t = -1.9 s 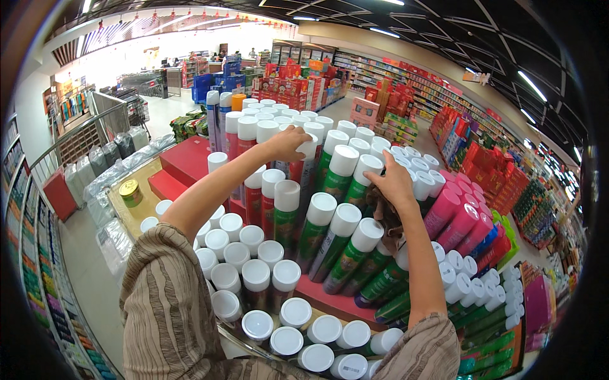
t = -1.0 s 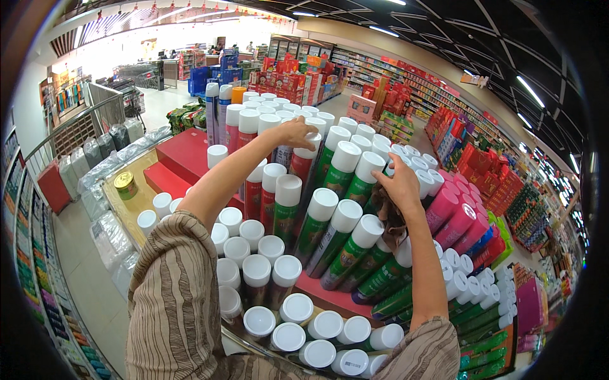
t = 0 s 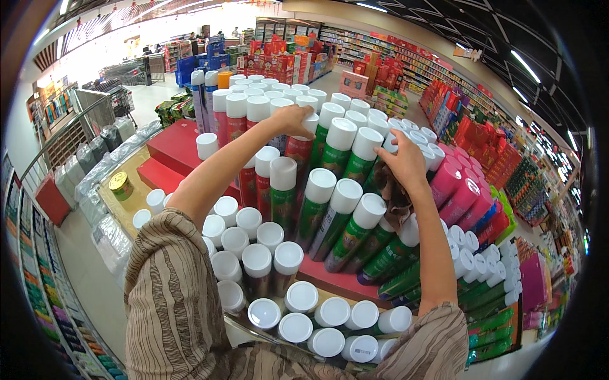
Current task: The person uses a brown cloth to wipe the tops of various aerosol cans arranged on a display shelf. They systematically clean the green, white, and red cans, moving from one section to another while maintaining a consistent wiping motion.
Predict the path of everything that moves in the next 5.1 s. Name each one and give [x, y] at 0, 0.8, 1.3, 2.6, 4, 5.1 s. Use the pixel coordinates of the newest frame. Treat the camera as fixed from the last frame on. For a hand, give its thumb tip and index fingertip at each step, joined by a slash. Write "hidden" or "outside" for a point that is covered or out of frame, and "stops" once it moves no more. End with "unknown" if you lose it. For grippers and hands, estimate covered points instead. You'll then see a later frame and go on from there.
brown cloth: [395, 194] [407, 207] [418, 233] [412, 250] [401, 250] [424, 256]
white can cap: [283, 172] [283, 172] [286, 169] [289, 151] [290, 176] [284, 171]
left hand: [312, 140]/[311, 111] [305, 133]/[293, 105] [293, 181]/[276, 158] [297, 164]/[286, 139] [297, 191]/[289, 161] [288, 190]/[277, 140]
right hand: [377, 150]/[393, 131] [402, 166]/[414, 151] [415, 189]/[427, 172] [407, 217]/[415, 205] [394, 215]/[401, 205] [423, 223]/[429, 213]

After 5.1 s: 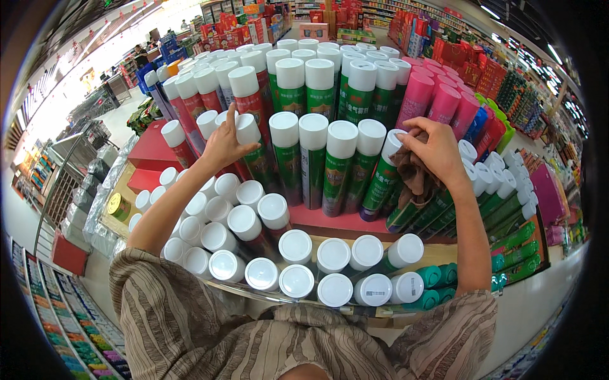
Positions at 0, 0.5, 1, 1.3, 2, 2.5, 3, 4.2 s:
brown cloth: [415, 174] [418, 180] [411, 178] [412, 179] [474, 155] [500, 178] [502, 201] [451, 319]
left hand: [257, 146]/[232, 102] [285, 126]/[277, 97] [316, 145]/[320, 112] [307, 146]/[320, 118] [332, 145]/[343, 106] [395, 163]/[390, 128] [391, 159]/[391, 131] [306, 333]/[285, 329]
right hand: [402, 138]/[408, 127] [406, 142]/[411, 131] [394, 143]/[400, 132] [396, 145]/[401, 133] [498, 104]/[487, 106] [531, 141]/[524, 140] [530, 166]/[525, 164] [481, 332]/[485, 315]

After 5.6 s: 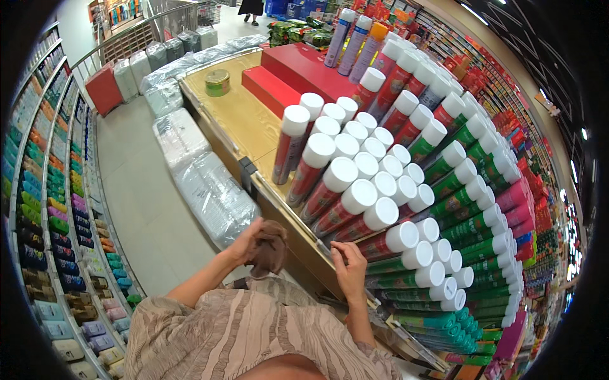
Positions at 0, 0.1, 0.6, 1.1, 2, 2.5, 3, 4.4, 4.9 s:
brown cloth: [269, 248] [263, 233] [316, 218] hidden hidden hidden hidden hidden hidden
red aerosol can with white cap: [418, 199] [418, 199] [418, 199] [416, 196] [406, 210] stops
red aerosol can with white cap: [411, 176] [411, 176] [411, 176] [411, 176] [411, 176] [411, 176] [411, 176] [409, 174] [420, 193]
left hand: [266, 225]/[281, 233] [255, 207]/[272, 221] [321, 223]/[325, 216] [344, 239]/[369, 228] [342, 239]/[367, 226] [345, 237]/[368, 225] [348, 241]/[367, 229] [327, 219]/[347, 208] [328, 219]/[344, 208]
right hand: [334, 250]/[334, 243] [336, 247]/[339, 238] [430, 220]/[436, 209] [412, 203]/[428, 183] [403, 222]/[416, 203] [404, 209]/[412, 205] [409, 198]/[414, 194] [409, 190]/[412, 165] [416, 208]/[423, 185]

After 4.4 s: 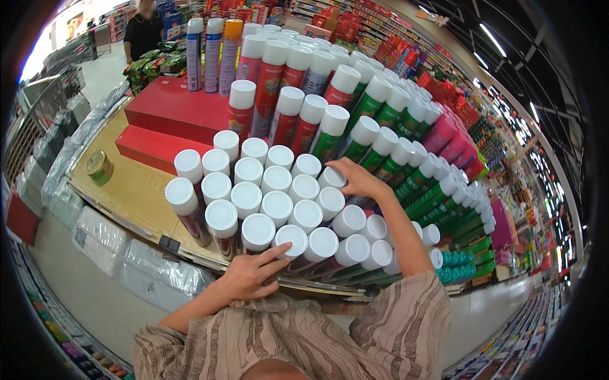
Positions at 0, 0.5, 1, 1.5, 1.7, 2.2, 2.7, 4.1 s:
red aerosol can with white cap: [330, 180] [351, 194] [357, 200] [358, 200] [358, 200] [358, 200] [358, 200] hidden
left hand: [274, 279]/[286, 261] [274, 279]/[284, 262] [274, 278]/[283, 261] [281, 277]/[290, 259] [282, 277]/[292, 259] [279, 280]/[286, 263] [285, 280]/[291, 264] [295, 272]/[294, 260]
right hand: [337, 193]/[328, 165] [353, 207]/[349, 180] [364, 215]/[349, 185] [371, 208]/[359, 174] [366, 183]/[360, 155] [307, 176]/[306, 152] [313, 166]/[311, 151] [207, 221]/[180, 214]

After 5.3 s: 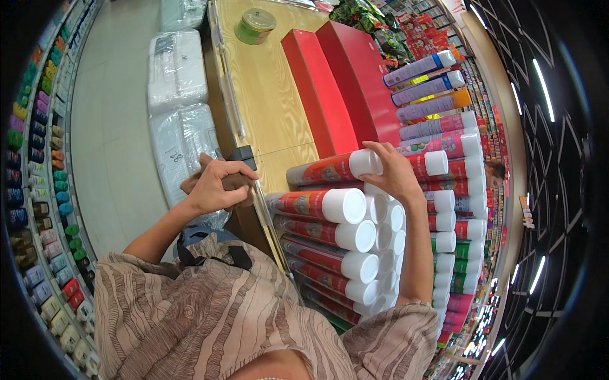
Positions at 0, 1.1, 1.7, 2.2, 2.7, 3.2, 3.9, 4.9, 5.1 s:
brown cloth: [224, 180] [272, 182] [270, 187] [262, 184] [264, 185] [270, 186] [251, 177] [231, 141] [266, 154]
red aerosol can with white cap: [337, 168] [325, 171] [330, 171] [336, 170] [343, 170] [353, 175] [372, 194] stops
red aerosol can with white cap: [423, 164] [423, 164] [410, 164] [411, 166] [418, 179] [423, 184] [436, 191] stops
left hand: [245, 187]/[254, 180] [296, 186]/[314, 160] [298, 192]/[313, 162] [297, 190]/[311, 162] [297, 192]/[309, 164] [292, 188]/[304, 164] [273, 163]/[284, 144] [262, 108]/[262, 101] [294, 121]/[288, 112]
right hand: [363, 177]/[368, 144] [364, 155]/[377, 139] [431, 155]/[446, 151] [423, 157]/[442, 150] [427, 170]/[445, 167] [430, 175]/[447, 169] [379, 299]/[395, 291] [365, 326]/[372, 325] [362, 328]/[370, 329]

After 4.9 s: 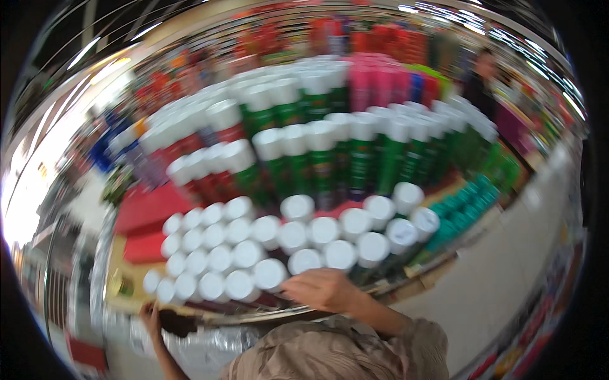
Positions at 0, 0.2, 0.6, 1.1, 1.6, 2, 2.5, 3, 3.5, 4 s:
brown cloth: [178, 323] [176, 310] [172, 310] [179, 306] [149, 293] [138, 245] [168, 214] [182, 204] [183, 204] [151, 241]
red aerosol can with white cap: [154, 282] [154, 282] [155, 279] [157, 279] [135, 272] [127, 226] [159, 188] [177, 182] [182, 183] [178, 188]
left hand: [157, 300]/[155, 298] [154, 290]/[152, 290] [169, 291]/[157, 266] [176, 288]/[166, 268] [139, 267]/[128, 252] [130, 214]/[121, 199] [166, 181]/[160, 166] [186, 178]/[179, 163] [189, 184]/[181, 165] [140, 212]/[127, 197]
right hand: [295, 292]/[293, 286] [308, 289]/[306, 283] [306, 282]/[305, 276] [304, 282]/[302, 276] [306, 280]/[304, 276] [311, 285]/[308, 281] [317, 289]/[315, 285] [319, 288]/[319, 284] [318, 287]/[316, 283] [270, 193]/[265, 172]

